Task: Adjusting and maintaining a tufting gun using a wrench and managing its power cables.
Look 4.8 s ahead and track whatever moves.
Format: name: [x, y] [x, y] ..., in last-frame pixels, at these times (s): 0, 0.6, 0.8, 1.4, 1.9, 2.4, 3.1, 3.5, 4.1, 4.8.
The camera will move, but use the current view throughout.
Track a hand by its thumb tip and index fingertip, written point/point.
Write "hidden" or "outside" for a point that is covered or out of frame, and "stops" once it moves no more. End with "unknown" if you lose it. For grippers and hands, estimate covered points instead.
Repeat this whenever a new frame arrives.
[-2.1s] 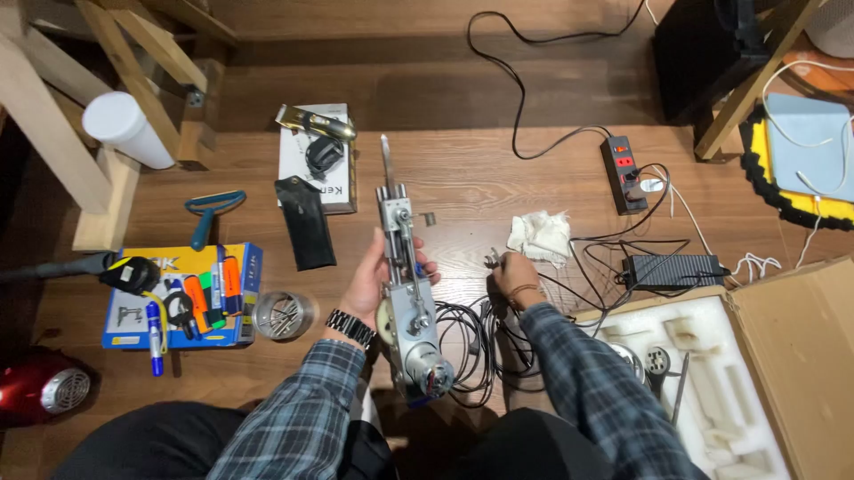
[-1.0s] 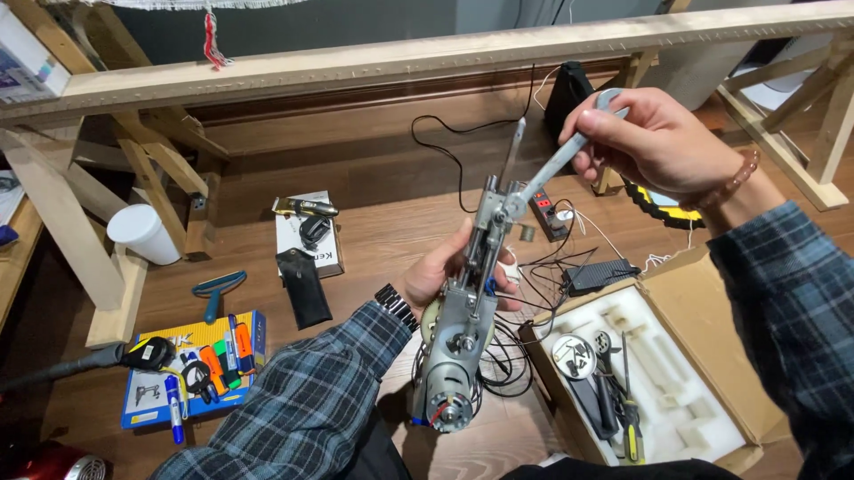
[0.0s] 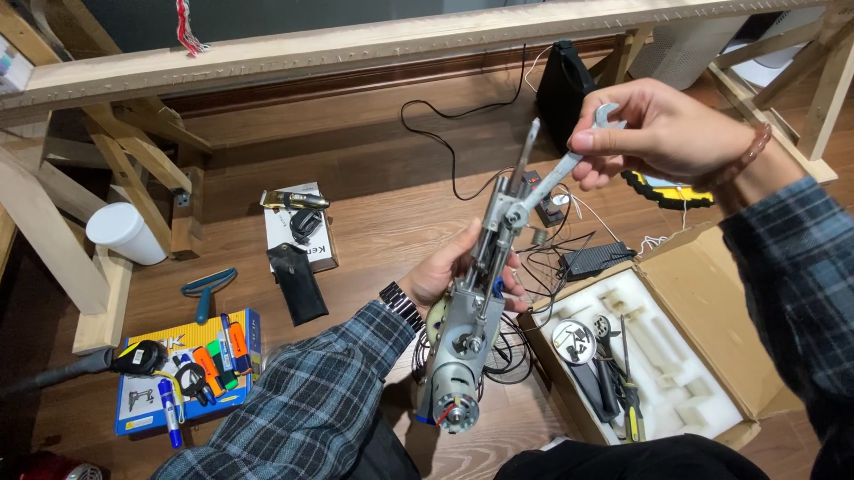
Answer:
silver open-ended wrench: [562, 168] [570, 211] [574, 208] [560, 196] [553, 191] [578, 176] [556, 182] [552, 181] [546, 182] [551, 192]
left hand: [471, 220]/[517, 257] [472, 226]/[517, 264] [476, 228]/[517, 266] [491, 239]/[523, 282] [477, 220]/[516, 259] [473, 223]/[514, 263] [488, 236]/[518, 272] [487, 233]/[519, 276] [466, 217]/[507, 256] [468, 219]/[505, 256]
right hand: [586, 141]/[579, 149] [576, 234]/[559, 222] [583, 226]/[566, 220] [566, 231]/[559, 211] [551, 209]/[551, 194] [571, 191]/[588, 182] [556, 221]/[543, 199] [554, 223]/[549, 193] [538, 204]/[553, 183] [541, 209]/[546, 192]

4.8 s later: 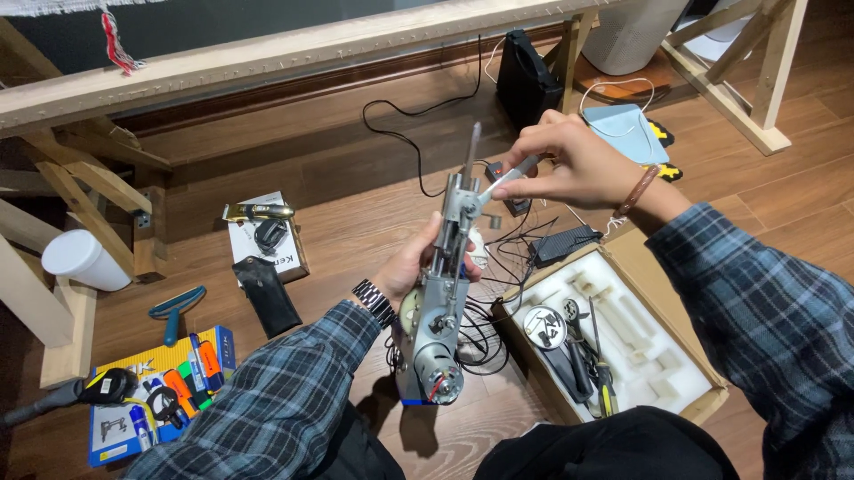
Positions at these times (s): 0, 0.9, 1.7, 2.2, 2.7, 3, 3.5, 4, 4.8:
silver tufting gun with blue handle: [443, 288] [446, 287] [446, 307] [445, 311] [443, 307] [441, 309] [442, 305] [445, 305] [436, 285]
silver open-ended wrench: [508, 177] [519, 184] [511, 174] [509, 182] [506, 173] [506, 175] [506, 171] [519, 188] [552, 213]
left hand: [432, 212]/[473, 245] [442, 212]/[479, 247] [456, 229]/[490, 266] [458, 230]/[491, 272] [455, 227]/[489, 269] [453, 228]/[487, 265] [448, 221]/[484, 263] [456, 228]/[484, 256] [420, 207]/[463, 236]
right hand: [500, 195]/[504, 178] [524, 197]/[518, 184] [514, 217]/[501, 192] [512, 224]/[508, 199] [508, 221]/[503, 188] [507, 222]/[506, 186] [504, 215]/[504, 177] [525, 227]/[519, 198] [555, 228]/[549, 215]

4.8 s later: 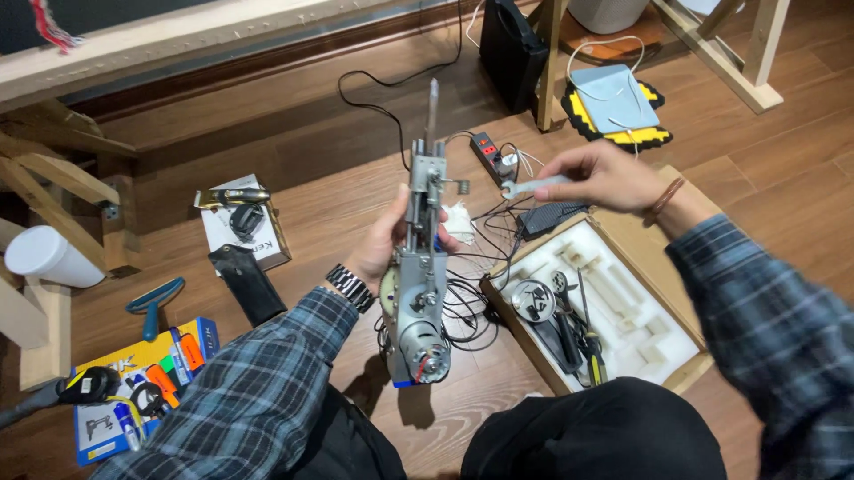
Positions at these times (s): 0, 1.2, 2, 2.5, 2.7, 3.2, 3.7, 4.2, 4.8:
silver tufting gun with blue handle: [420, 267] [337, 198] [348, 197] [345, 213] [344, 214] [344, 214] [348, 215] [350, 224] [350, 224]
silver open-ended wrench: [539, 184] [518, 259] [526, 259] stops
coiled black power cable: [466, 313] [466, 313] [400, 306] [400, 294] [402, 305] [404, 314] [403, 313] [407, 296] [414, 306]
left hand: [399, 185]/[446, 214] [269, 137]/[317, 136] [352, 173]/[339, 164] [341, 189]/[333, 198] [341, 195]/[331, 202] [342, 202]/[328, 205] [349, 208]/[335, 207] [361, 244]/[348, 248] [404, 303]/[399, 303]
right hand: [543, 200]/[536, 186] [526, 243]/[526, 242] [444, 292]/[438, 284] [440, 314]/[435, 310] [453, 325]/[449, 322] [450, 324]/[449, 317] [449, 330]/[450, 321] [476, 291]/[474, 285] [446, 270]/[454, 262]

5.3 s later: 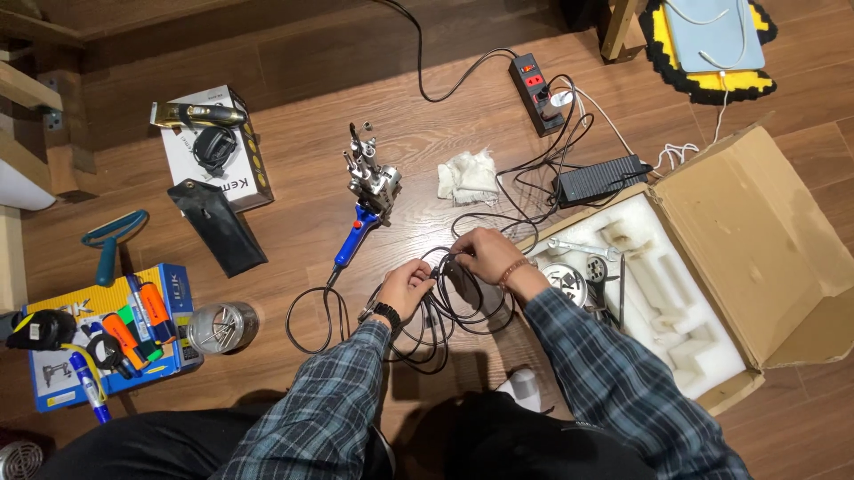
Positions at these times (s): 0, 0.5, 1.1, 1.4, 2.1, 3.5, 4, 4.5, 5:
silver tufting gun with blue handle: [374, 188] [374, 188] [374, 188] [374, 188] [368, 192] [513, 186] [633, 248] [653, 255] [653, 248]
left hand: [433, 284]/[430, 276] [434, 284]/[435, 274] [424, 278]/[428, 265] [433, 253]/[431, 237] [377, 245]/[341, 229] [556, 277]/[546, 275] [658, 353]/[634, 336] [658, 364]/[639, 341] [661, 361]/[630, 335]
right hand: [459, 260]/[455, 259] [456, 262]/[454, 263] [448, 268]/[448, 267] [450, 281]/[445, 269] [572, 259]/[581, 256] [547, 223]/[549, 232] [592, 338]/[588, 313] [589, 327]/[592, 306] [601, 330]/[597, 308]

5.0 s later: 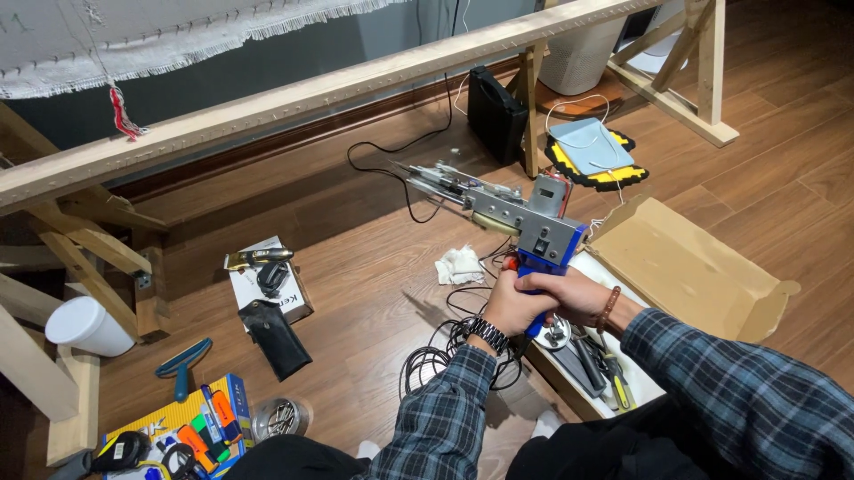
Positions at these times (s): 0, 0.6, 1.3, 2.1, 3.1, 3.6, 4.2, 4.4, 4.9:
silver tufting gun with blue handle: [523, 224] [523, 222] [525, 222] [523, 219] [523, 218] [524, 218] [524, 218] [526, 215] [530, 208]
right hand: [517, 285]/[515, 277] [522, 287]/[518, 277] [523, 285]/[518, 275] [521, 284]/[517, 275] [524, 284]/[521, 276] [526, 284]/[521, 275] [557, 241]/[551, 229] [554, 234]/[551, 232] [571, 230]/[562, 222]

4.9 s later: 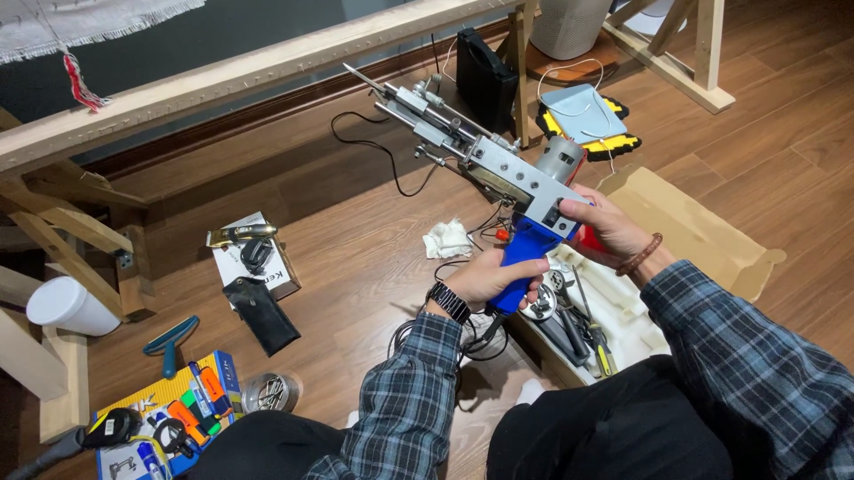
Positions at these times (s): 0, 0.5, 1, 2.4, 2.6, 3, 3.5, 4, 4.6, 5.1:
silver tufting gun with blue handle: [518, 180] [516, 181] [522, 167] [512, 173] [513, 174] [513, 177] [514, 180] [514, 179] [514, 179] [505, 200]
left hand: [547, 262]/[535, 278] [534, 248]/[538, 265] [513, 254]/[523, 257] [528, 252]/[490, 215] [529, 254]/[487, 212] [531, 253]/[490, 215] [531, 253]/[499, 221] [537, 253]/[496, 218] [541, 251]/[503, 222] [464, 191]/[456, 188]
right hand: [559, 202]/[551, 194] [553, 198]/[545, 195] [570, 190]/[558, 185] [554, 193]/[549, 195] [551, 193]/[549, 197] [553, 198]/[554, 200] [555, 198]/[547, 193] [555, 197]/[547, 192] [558, 199]/[546, 186] [551, 208]/[532, 191]

